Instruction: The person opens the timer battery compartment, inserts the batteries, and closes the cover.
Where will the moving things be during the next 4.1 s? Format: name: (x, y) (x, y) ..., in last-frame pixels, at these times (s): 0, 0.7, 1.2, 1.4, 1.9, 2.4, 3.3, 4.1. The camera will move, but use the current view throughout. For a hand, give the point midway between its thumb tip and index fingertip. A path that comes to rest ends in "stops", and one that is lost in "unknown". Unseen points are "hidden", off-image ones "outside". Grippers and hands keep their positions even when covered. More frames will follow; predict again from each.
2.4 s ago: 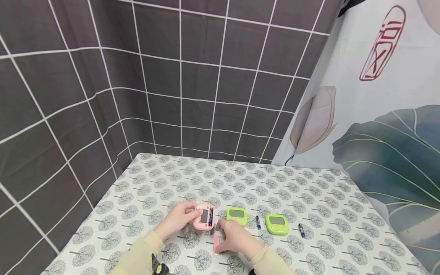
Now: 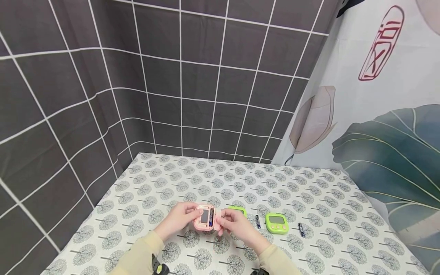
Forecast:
left hand: (205, 211) (208, 213) (209, 213) (209, 213) (209, 214) (211, 214) (213, 212) (213, 216)

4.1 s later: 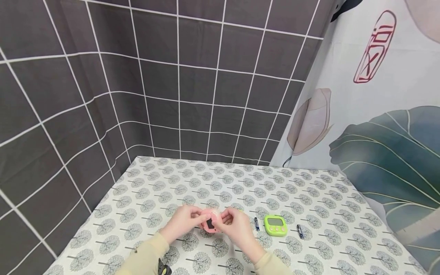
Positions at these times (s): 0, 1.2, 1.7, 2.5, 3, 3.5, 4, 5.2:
pink digital timer: (210, 221) (209, 221) (210, 218) (209, 218) (207, 216) (206, 216) (203, 217) (202, 217)
left hand: (212, 218) (213, 222) (212, 217) (211, 218) (207, 217) (204, 217) (202, 218) (200, 223)

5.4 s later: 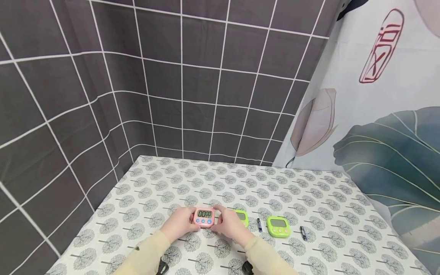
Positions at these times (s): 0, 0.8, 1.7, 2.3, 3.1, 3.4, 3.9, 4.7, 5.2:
left hand: (203, 224) (211, 216) (230, 219) (238, 224) (237, 225) (237, 226) (238, 220) (240, 219) (241, 216)
right hand: (215, 220) (231, 218) (247, 221) (246, 220) (245, 222) (245, 222) (247, 217) stops

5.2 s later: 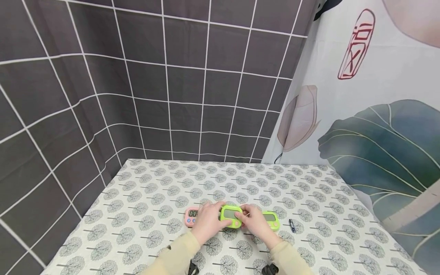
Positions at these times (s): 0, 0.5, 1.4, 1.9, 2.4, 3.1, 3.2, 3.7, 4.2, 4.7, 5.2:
right hand: (237, 215) (236, 214) (233, 216) (229, 219) (227, 224) (230, 219) (232, 214) (234, 216) (232, 220) (233, 220) (237, 216)

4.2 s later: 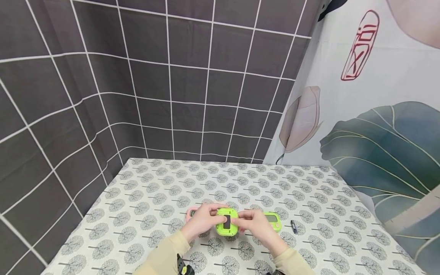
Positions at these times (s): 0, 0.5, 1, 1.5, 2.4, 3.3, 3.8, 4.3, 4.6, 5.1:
green battery cover: (234, 221) (235, 221) (237, 219) (238, 221) (245, 250) stops
right hand: (234, 220) (235, 220) (239, 217) (239, 216) (244, 246) (245, 246) (255, 224) (255, 223) (254, 225) (254, 230)

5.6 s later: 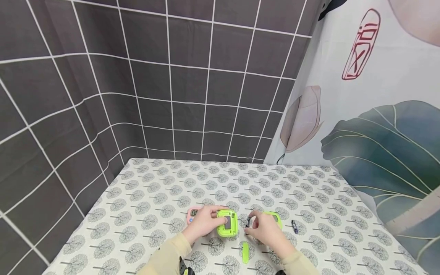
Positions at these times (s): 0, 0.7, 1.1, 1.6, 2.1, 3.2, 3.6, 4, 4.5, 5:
dark AAA battery: (248, 222) (239, 222) (235, 224) stops
right hand: (249, 226) (241, 225) (237, 228) (236, 225) (236, 222) (236, 225) (236, 223) (240, 233) (246, 252) (247, 254)

